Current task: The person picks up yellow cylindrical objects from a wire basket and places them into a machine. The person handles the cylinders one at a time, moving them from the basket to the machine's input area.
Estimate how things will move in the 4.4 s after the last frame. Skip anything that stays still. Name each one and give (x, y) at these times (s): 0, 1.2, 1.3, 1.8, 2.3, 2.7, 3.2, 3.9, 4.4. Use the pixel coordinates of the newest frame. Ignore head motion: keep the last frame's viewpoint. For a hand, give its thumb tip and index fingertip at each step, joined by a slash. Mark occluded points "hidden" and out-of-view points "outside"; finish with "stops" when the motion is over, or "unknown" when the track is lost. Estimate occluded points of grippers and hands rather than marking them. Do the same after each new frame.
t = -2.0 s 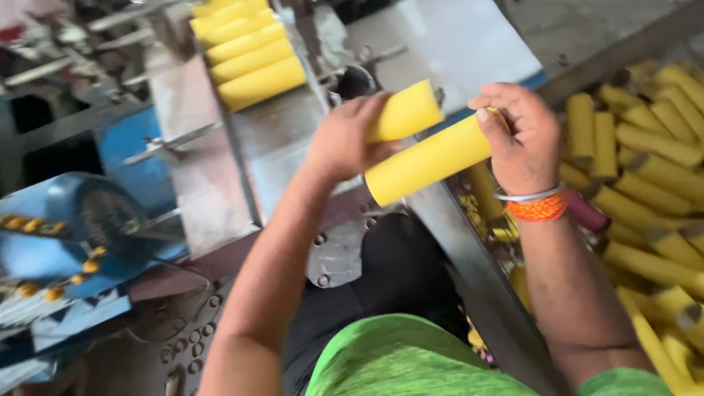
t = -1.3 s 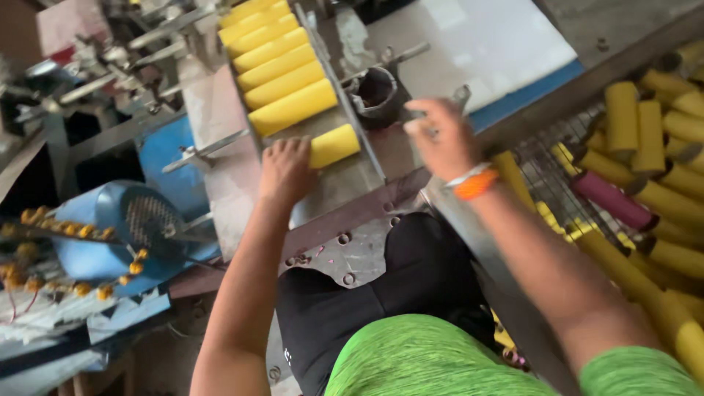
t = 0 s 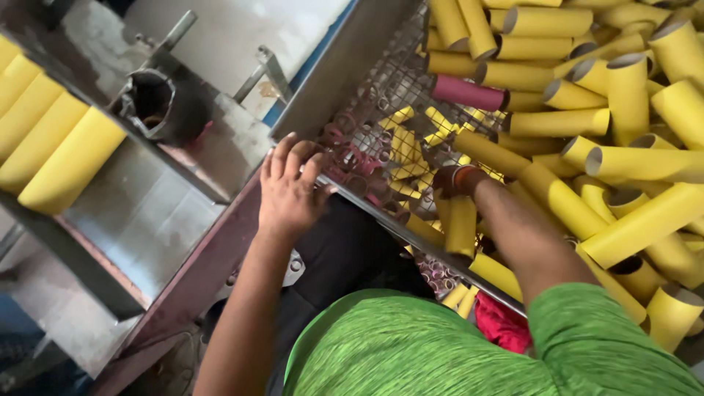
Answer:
yellow cardboard tube: (444, 209) (64, 155) stops
yellow cardboard tube: (461, 223) (139, 234) (140, 217) (79, 170) stops
yellow cardboard tube: hidden hidden hidden hidden hidden hidden hidden (169, 151) (123, 172)
yellow cardboard tube: hidden hidden hidden hidden hidden hidden hidden (163, 217) (137, 203)
left hand: (332, 189)/(326, 156) (183, 229)/(146, 200) (179, 229)/(135, 197) (217, 178)/(192, 147) (408, 179)/(388, 163) (408, 176)/(386, 167) (402, 165)/(383, 146) (211, 225)/(115, 159) (167, 222)/(108, 181)
right hand: (435, 189)/(425, 180) (154, 192)/(130, 172) (184, 167)/(165, 149) (479, 213)/(469, 196) (456, 146)/(456, 127) (463, 148)/(474, 147) (514, 134)/(509, 127) (203, 159)/(154, 147) (404, 141)/(398, 128)

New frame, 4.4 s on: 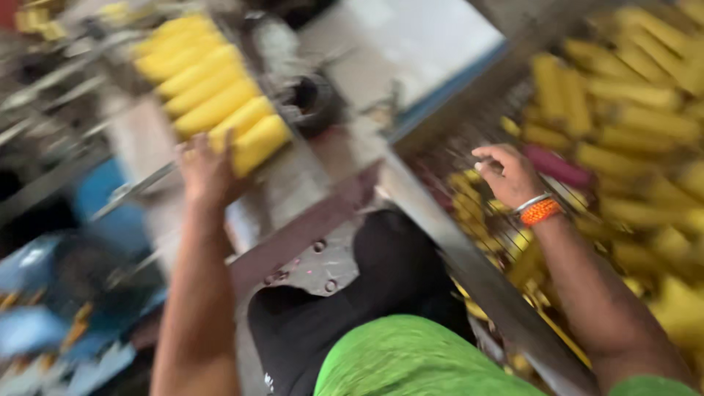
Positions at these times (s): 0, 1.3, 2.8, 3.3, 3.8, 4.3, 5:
yellow cardboard tube: (229, 128) (191, 67) stops
yellow cardboard tube: (250, 148) (193, 68) stops
yellow cardboard tube: hidden hidden (218, 139) (202, 79) stops
yellow cardboard tube: hidden (496, 242) (241, 163) (212, 100) stops
yellow cardboard tube: hidden (508, 175) (508, 175) (508, 175) (498, 170) (500, 144) (242, 162)
yellow cardboard tube: hidden hidden hidden hidden (511, 188) (512, 195) (343, 160)
left hand: (258, 175)/(229, 126) (488, 194)/(480, 178) (313, 156)/(287, 104) (477, 180)/(466, 160) (476, 175)/(460, 167) (481, 168)/(468, 138) (281, 171)/(261, 131)
right hand: (482, 168)/(479, 156) (506, 221)/(496, 206) (462, 189)/(458, 175) (514, 225)/(518, 202) (515, 155)/(522, 150) (505, 168)/(516, 145) (352, 132)/(357, 101)

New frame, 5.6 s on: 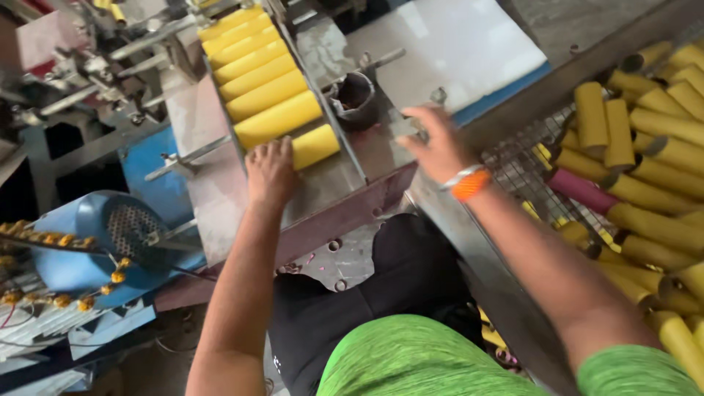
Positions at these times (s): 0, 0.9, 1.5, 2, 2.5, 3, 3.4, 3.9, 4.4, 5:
yellow cardboard tube: (299, 152) (275, 103) (275, 103) (275, 103) (275, 103) hidden hidden hidden hidden hidden
yellow cardboard tube: hidden (559, 254) (566, 217) (426, 117) (291, 134) (279, 93) stops
yellow cardboard tube: hidden hidden (533, 258) (420, 163) (308, 157) (259, 102) stops
left hand: (298, 171)/(287, 136) (527, 217)/(516, 202) (522, 214)/(525, 175) (435, 196)/(415, 90) (317, 181)/(295, 125) (500, 185)/(498, 135) (510, 192)/(498, 175) (506, 196)/(499, 174) (509, 193)/(500, 170) (548, 232)/(540, 106)
right hand: (403, 142)/(408, 114) (542, 264)/(561, 231) (564, 218)/(572, 211) (456, 118)/(461, 111) (375, 152)/(377, 129) (575, 241)/(582, 230) (536, 268)/(542, 265) (547, 298)/(557, 281) (578, 304)/(583, 287) (610, 195)/(594, 146)

